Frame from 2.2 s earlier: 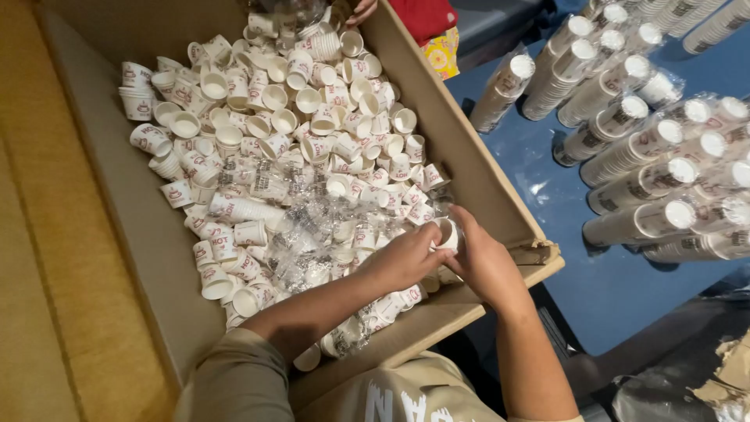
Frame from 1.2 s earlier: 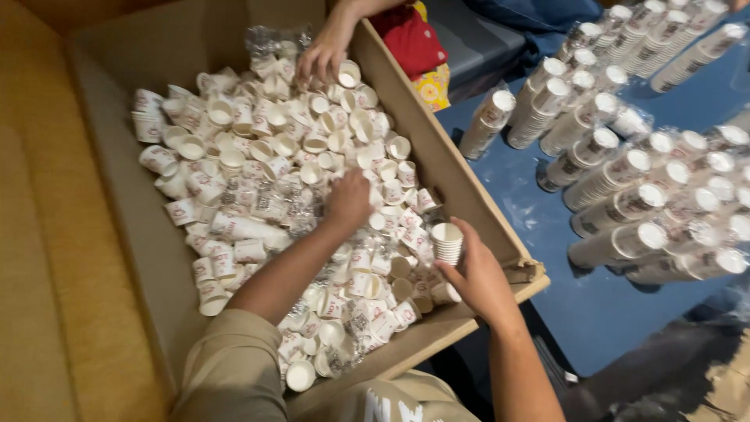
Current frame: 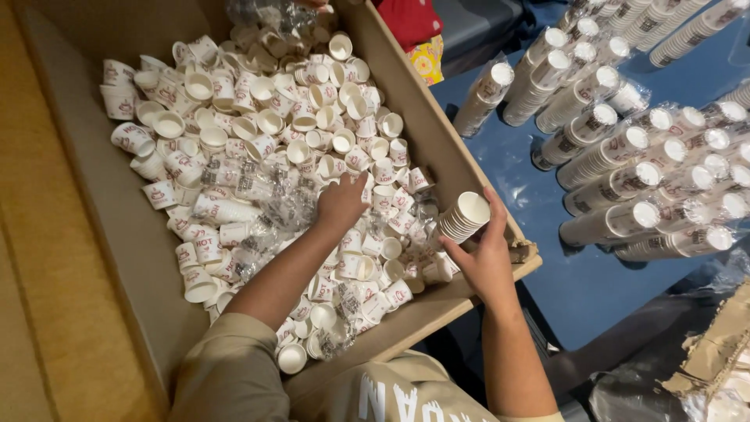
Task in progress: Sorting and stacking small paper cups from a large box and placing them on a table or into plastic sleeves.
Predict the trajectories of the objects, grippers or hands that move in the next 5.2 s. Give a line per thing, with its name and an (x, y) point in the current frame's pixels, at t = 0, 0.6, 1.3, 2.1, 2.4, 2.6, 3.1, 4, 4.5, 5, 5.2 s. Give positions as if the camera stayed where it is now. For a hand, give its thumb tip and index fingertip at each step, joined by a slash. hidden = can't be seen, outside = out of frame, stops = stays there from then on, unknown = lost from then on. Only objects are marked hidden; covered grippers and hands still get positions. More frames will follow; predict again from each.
stack of white paper cups: (463, 218) (469, 219) (449, 223) (433, 225) (434, 221) (454, 208) (425, 224) (422, 232) (426, 228) (416, 232) (412, 242)
left hand: (368, 206)/(362, 173) (414, 237)/(403, 189) (418, 260)/(417, 194) (423, 274)/(414, 256) (418, 237)/(411, 241) (402, 224)/(406, 193) (394, 185)/(386, 157) (401, 204)/(403, 184) (394, 217)/(395, 213) (399, 207)/(403, 196) (412, 225)/(416, 218)
right hand: (439, 239)/(487, 188) (450, 238)/(505, 194) (433, 251)/(478, 198) (430, 258)/(452, 197) (429, 250)/(457, 192) (438, 238)/(482, 187) (421, 255)/(439, 195) (419, 269)/(428, 206) (420, 261)/(438, 196) (421, 272)/(427, 205) (419, 274)/(421, 208)

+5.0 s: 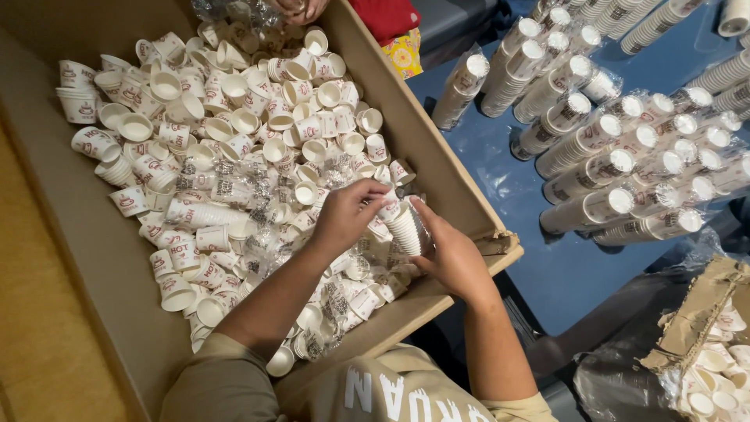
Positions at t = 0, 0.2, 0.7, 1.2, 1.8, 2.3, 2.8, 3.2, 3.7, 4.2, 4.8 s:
stack of white paper cups: (404, 226) (402, 236) (408, 225) (404, 241) (427, 212) (414, 216) (388, 239) (402, 226) (404, 223) (402, 224) (445, 201)
left hand: (386, 203)/(390, 190) (400, 219)/(405, 212) (311, 200)/(308, 194) (401, 216)/(398, 216) (385, 210)/(380, 209) (361, 185)/(375, 171) (378, 223)/(393, 207) (353, 225)/(364, 207) (367, 220)/(362, 199) (373, 206)/(381, 162) (367, 193)/(359, 173)
right hand: (412, 266)/(414, 198) (410, 268)/(408, 202) (406, 260)/(416, 194) (409, 277)/(406, 204) (421, 244)/(447, 180) (423, 250)/(423, 189) (417, 270)/(389, 215) (422, 265)/(407, 202) (417, 259)/(413, 197) (413, 262)/(415, 197) (423, 236)/(487, 179)

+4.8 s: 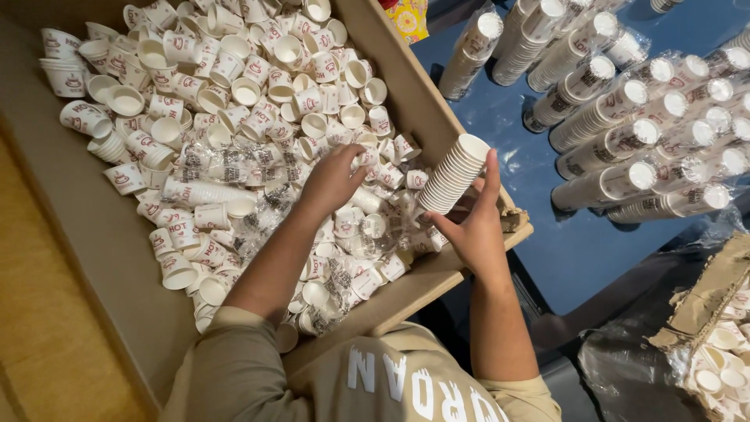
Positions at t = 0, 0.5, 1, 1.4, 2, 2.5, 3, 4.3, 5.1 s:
stack of white paper cups: (452, 177) (437, 182) (409, 211) (409, 217) (410, 209) (409, 209) (452, 179) (481, 168) (481, 171)
clear plastic sleeve: hidden hidden hidden hidden hidden hidden hidden (376, 213) (405, 205)
left hand: (370, 170)/(362, 148) (371, 153)/(358, 135) (407, 176)/(407, 147) (425, 210)/(414, 148) (278, 97)/(263, 73) (345, 182)/(360, 151) (386, 181)/(384, 133) (360, 234)/(364, 216) (398, 187)/(406, 194)
right hand: (428, 214)/(498, 153) (421, 223)/(475, 151) (415, 259)/(421, 173) (417, 259)/(417, 179) (415, 254)/(423, 173) (415, 254)/(423, 171) (427, 216)/(503, 156) (456, 198)/(549, 162) (464, 197)/(542, 154)

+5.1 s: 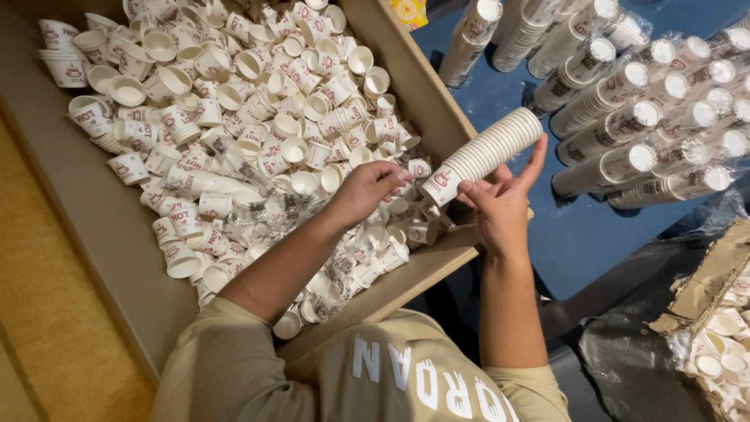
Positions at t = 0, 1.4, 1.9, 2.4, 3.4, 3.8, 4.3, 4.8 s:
stack of white paper cups: (483, 157) (480, 159) (483, 158) (455, 163) (432, 184) (440, 187) (460, 202) (455, 224)
clear plastic sleeve: (407, 193) (418, 199) (431, 200) (425, 205) (433, 196) (443, 190) (464, 194) (457, 217)
left hand: (400, 175)/(407, 183) (411, 188)/(414, 181) (430, 191)/(429, 170) (440, 199)/(427, 153) (427, 172)/(439, 154) (428, 176)/(444, 149) (441, 219)/(416, 144) (418, 195)/(418, 203)
right hand: (465, 182)/(544, 139) (459, 188)/(545, 142) (449, 191)/(545, 148) (451, 187)/(502, 148) (445, 194)/(454, 186) (454, 205)/(465, 197) (497, 182)/(504, 178) (471, 207)/(500, 191)

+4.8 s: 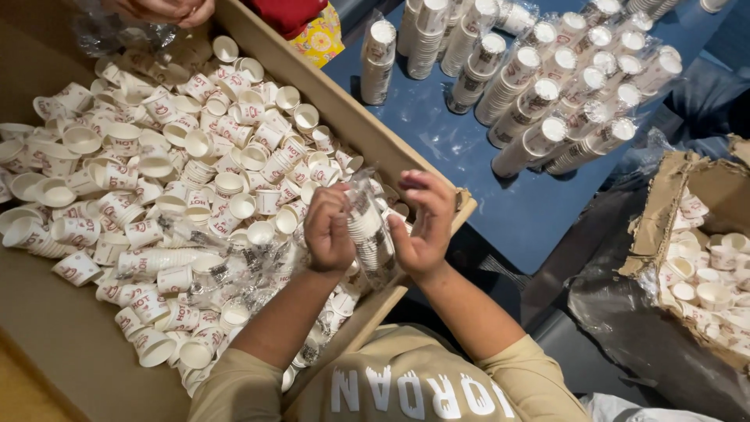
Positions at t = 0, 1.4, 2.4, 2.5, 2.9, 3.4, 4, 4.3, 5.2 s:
stack of white paper cups: (370, 237) (357, 207) (468, 87) (482, 76) (490, 106) (494, 100) (479, 97) stops
clear plastic sleeve: (370, 230) (362, 210) (468, 89) (482, 79) (491, 108) (494, 102) (481, 95) stops
stack of white paper cups: hidden hidden hidden hidden hidden hidden hidden (252, 192) (340, 218)
left hand: (345, 214)/(351, 220) (292, 176)/(309, 194) (488, 111)/(463, 68) (497, 104)/(478, 63) (505, 126)/(467, 66) (507, 139)/(465, 71) (264, 195)/(219, 148) (272, 212)/(242, 177) (163, 207)/(160, 207)
right hand: (390, 214)/(410, 192) (421, 193)/(417, 180) (506, 185)/(569, 161) (538, 178)/(614, 164) (527, 178)/(619, 150) (530, 166)/(620, 142) (510, 181)/(556, 151) (341, 218)/(333, 174) (340, 236)/(338, 199)

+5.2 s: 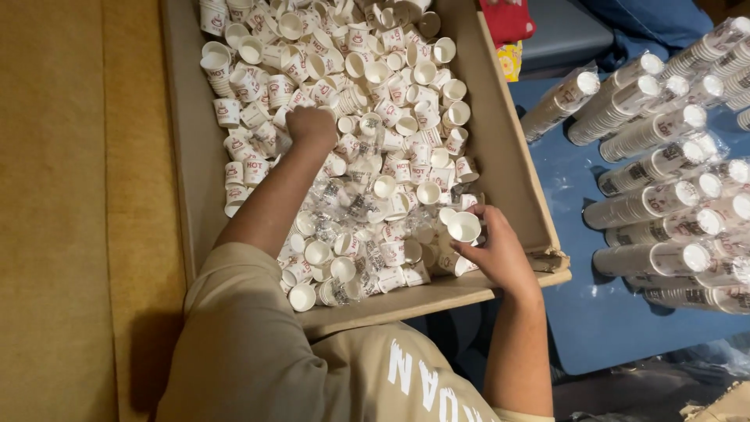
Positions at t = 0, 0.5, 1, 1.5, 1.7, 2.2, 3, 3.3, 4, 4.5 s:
stack of white paper cups: (464, 227) (466, 223) (465, 222) (468, 221) (466, 223) (475, 210) (515, 206) (495, 212) stops
short stack of paper cups: hidden hidden hidden (347, 93) (386, 114) (474, 192) (521, 201) (496, 205) stops
left hand: (323, 130)/(320, 129) (467, 235)/(453, 229) (384, 116)/(383, 95) (346, 113)/(356, 102) (389, 140)/(386, 95) (480, 217)/(489, 171) (429, 213)/(431, 201) (462, 162)/(446, 162) (459, 176)/(469, 166) (418, 178)/(412, 146)
right hand: (455, 242)/(472, 211) (458, 240)/(476, 213) (460, 243)/(474, 211) (463, 243)/(477, 211) (461, 244)/(475, 213) (464, 236)/(484, 214) (485, 225)/(527, 196) (476, 234)/(509, 200) (473, 237)/(503, 204) (473, 236)/(503, 201)

